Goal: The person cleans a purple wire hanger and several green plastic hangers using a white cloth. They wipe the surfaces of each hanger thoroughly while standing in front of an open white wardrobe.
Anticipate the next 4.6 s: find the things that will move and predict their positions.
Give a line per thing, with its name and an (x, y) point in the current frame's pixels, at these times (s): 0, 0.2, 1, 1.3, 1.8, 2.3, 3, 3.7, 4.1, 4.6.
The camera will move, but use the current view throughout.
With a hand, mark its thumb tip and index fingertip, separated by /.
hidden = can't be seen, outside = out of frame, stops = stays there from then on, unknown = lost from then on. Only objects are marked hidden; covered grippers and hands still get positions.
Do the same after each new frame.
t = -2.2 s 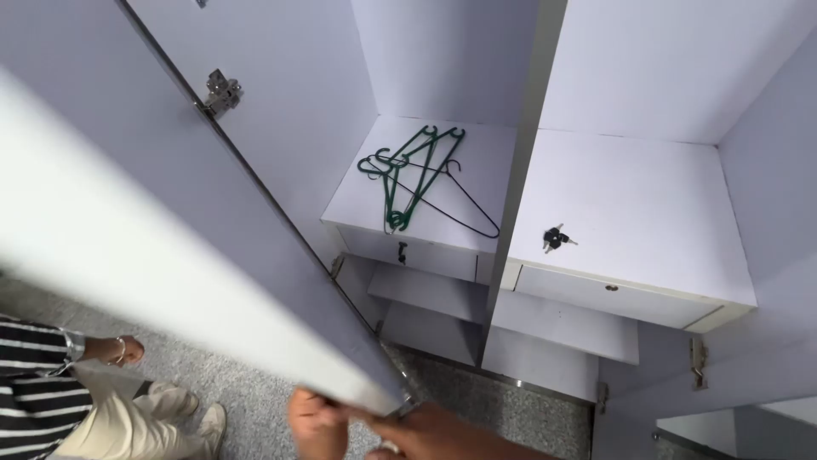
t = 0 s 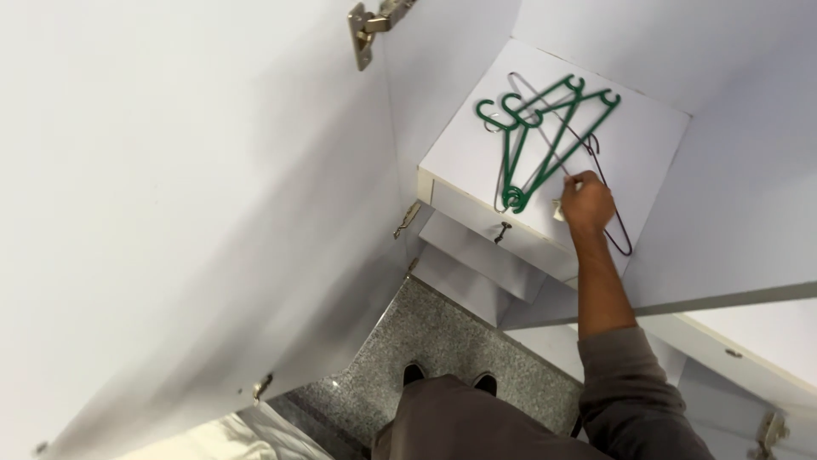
purple wire hanger: (590, 183) (597, 153) outside outside outside outside outside outside outside outside
white cloth: (559, 210) (582, 212) (596, 415) (652, 375) (649, 444) (565, 439) (628, 400) (608, 421) (604, 416) (601, 411)
right hand: (567, 176)/(576, 182) (596, 173)/(603, 181) (568, 387)/(562, 373) (647, 317)/(626, 329) (658, 385)/(630, 388) (553, 445)/(558, 432) (614, 397)/(627, 391) (592, 410)/(597, 402) (591, 408)/(595, 397) (591, 402)/(595, 389)

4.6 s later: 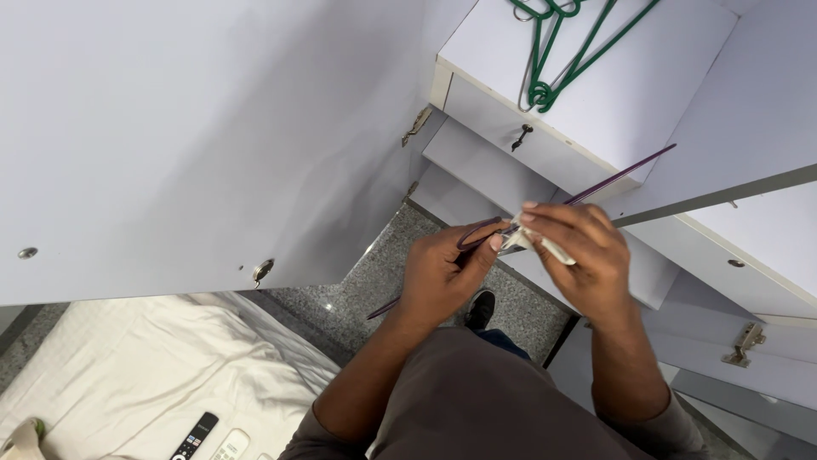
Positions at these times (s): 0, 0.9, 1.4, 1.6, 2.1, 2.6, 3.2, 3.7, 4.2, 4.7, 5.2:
purple wire hanger: (517, 227) (507, 226) (533, 217) (545, 210) (559, 200) (555, 184) (533, 184) (527, 197) (538, 204) (535, 200) (586, 185)
white cloth: (534, 235) (540, 203) (577, 175) (595, 159) (650, 119) (660, 96) (662, 90) (637, 99) (657, 110) (646, 124) (652, 91)
left hand: (499, 239)/(503, 218) (505, 241)/(507, 216) (524, 226)/(521, 201) (533, 222)/(532, 196) (547, 210)/(545, 188) (536, 198)/(537, 182) (514, 194)/(515, 179) (484, 198)/(492, 189) (472, 195)/(482, 206) (472, 213)/(443, 194) (516, 261)/(512, 254)
right hand: (528, 232)/(530, 214) (542, 229)/(544, 200) (565, 209)/(568, 190) (578, 198)/(584, 181) (633, 148)/(636, 137) (640, 141)/(642, 116) (643, 120)/(670, 77) (665, 117)/(654, 93) (700, 118)/(675, 84) (662, 126)/(660, 100) (675, 98)/(674, 77)

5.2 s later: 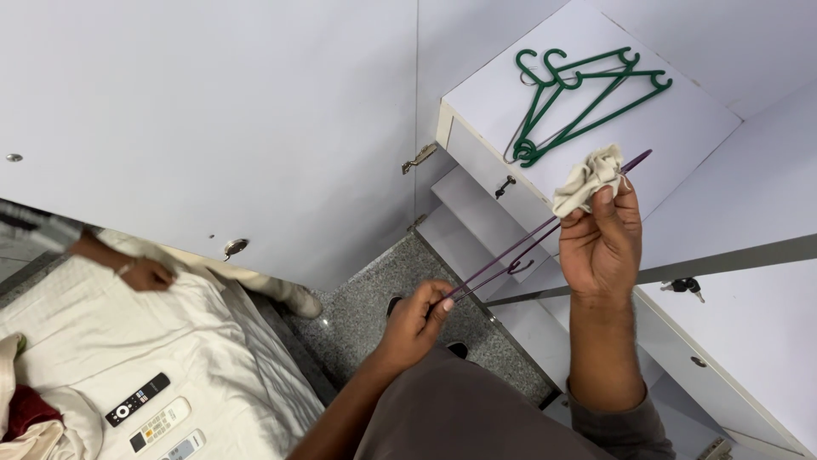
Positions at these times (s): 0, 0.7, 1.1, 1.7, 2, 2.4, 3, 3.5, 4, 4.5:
purple wire hanger: (523, 249) (560, 231) (597, 231) (655, 226) (681, 228) (690, 223) (684, 206) (687, 207) (683, 210) (689, 206)
white cloth: (588, 180) (580, 201) (582, 231) (609, 239) (611, 241) (604, 235) (589, 223) (604, 217) (596, 221) (603, 218)
left hand: (453, 304)/(453, 297) (471, 293)/(477, 286) (497, 293)/(504, 289) (539, 278)/(542, 280) (553, 273)/(557, 274) (559, 264)/(564, 266) (551, 250)/(558, 251) (548, 248)/(551, 251) (546, 248)/(550, 250) (541, 245)/(544, 251)
right hand: (606, 190)/(609, 172) (606, 215)/(608, 183) (608, 239)/(612, 211) (618, 257)/(638, 233) (626, 257)/(642, 234) (621, 254)/(636, 230) (605, 241)/(623, 217) (622, 237)/(637, 212) stops

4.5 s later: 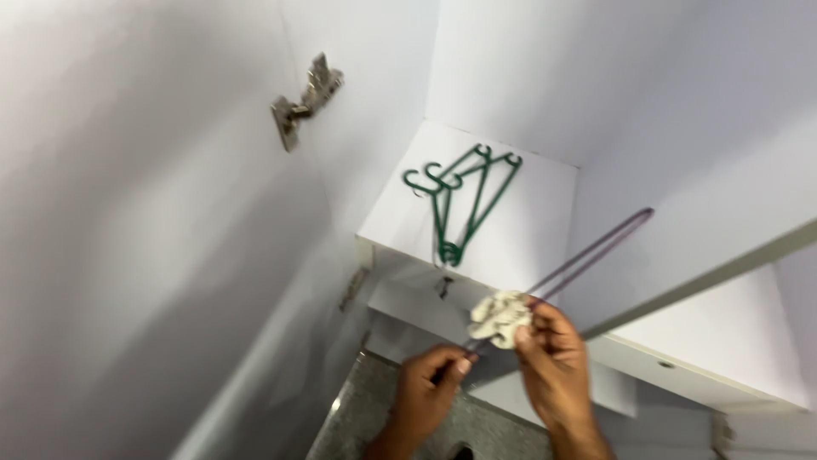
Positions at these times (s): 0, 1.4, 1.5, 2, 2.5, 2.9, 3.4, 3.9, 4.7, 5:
purple wire hanger: (551, 284) (572, 276) (572, 281) (576, 278) (576, 277) (568, 268) (549, 250) (544, 255) (528, 254) (520, 251)
white cloth: (500, 318) (477, 324) (472, 333) (479, 326) (485, 323) (480, 317) (461, 325) (470, 329) (460, 346) (469, 345)
left hand: (467, 361)/(471, 364) (445, 361)/(442, 379) (446, 363)/(443, 380) (444, 368)/(444, 381) (446, 368)/(447, 379) (442, 368)/(445, 378) (443, 367)/(446, 382) (437, 366)/(441, 386) (444, 374)/(447, 365) (456, 382)/(454, 371)
right hand: (520, 333)/(520, 307) (500, 333)/(500, 310) (492, 340)/(491, 318) (497, 341)/(497, 321) (501, 334)/(503, 312) (498, 331)/(498, 308) (479, 334)/(477, 311) (480, 345)/(487, 323) (466, 357)/(476, 339) (471, 354)/(475, 334)

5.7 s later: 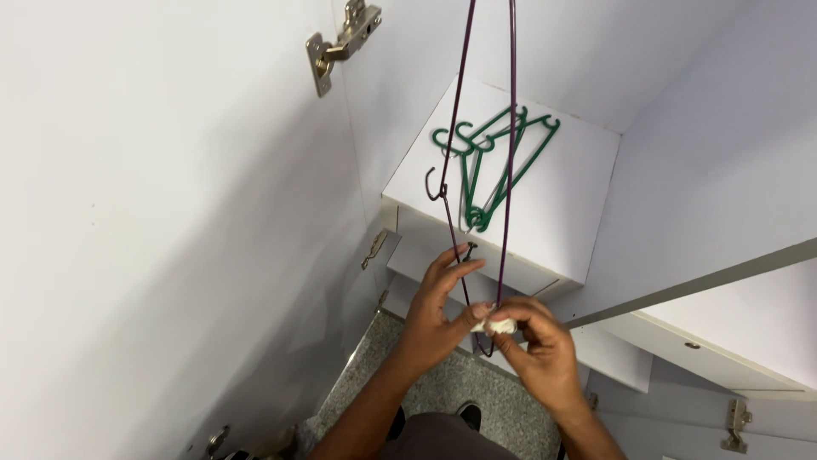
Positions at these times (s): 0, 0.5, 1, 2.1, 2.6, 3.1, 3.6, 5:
purple wire hanger: (477, 179) (463, 183) (417, 220) (494, 277) (494, 319) (474, 361) (480, 359) (454, 318)
white cloth: (495, 325) (497, 343) (516, 350) (511, 363) (510, 388) (508, 388) (549, 376) (457, 385)
left hand: (485, 307)/(479, 258) (505, 307)/(477, 252) (505, 322)/(451, 237) (481, 358)/(485, 317) (480, 402)/(493, 387) (457, 399)/(449, 374) (458, 395)/(455, 375) (439, 348)/(442, 324)
right hand: (492, 335)/(493, 316) (493, 354)/(495, 338) (516, 361)/(516, 353) (517, 380)/(521, 363) (525, 391)/(528, 372) (528, 388)/(529, 368) (570, 392)/(574, 366) (490, 400)/(479, 379)

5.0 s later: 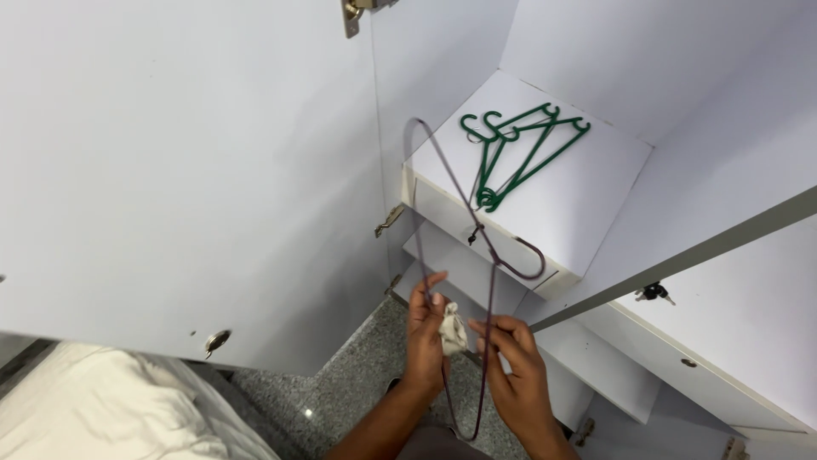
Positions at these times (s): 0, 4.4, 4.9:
white cloth: (452, 330) (528, 335) (557, 295)
left hand: (442, 293)/(448, 275) (521, 300)/(513, 319) (545, 247)/(546, 246)
right hand: (479, 345)/(472, 325) (597, 386)/(598, 339) (550, 300)/(550, 279)

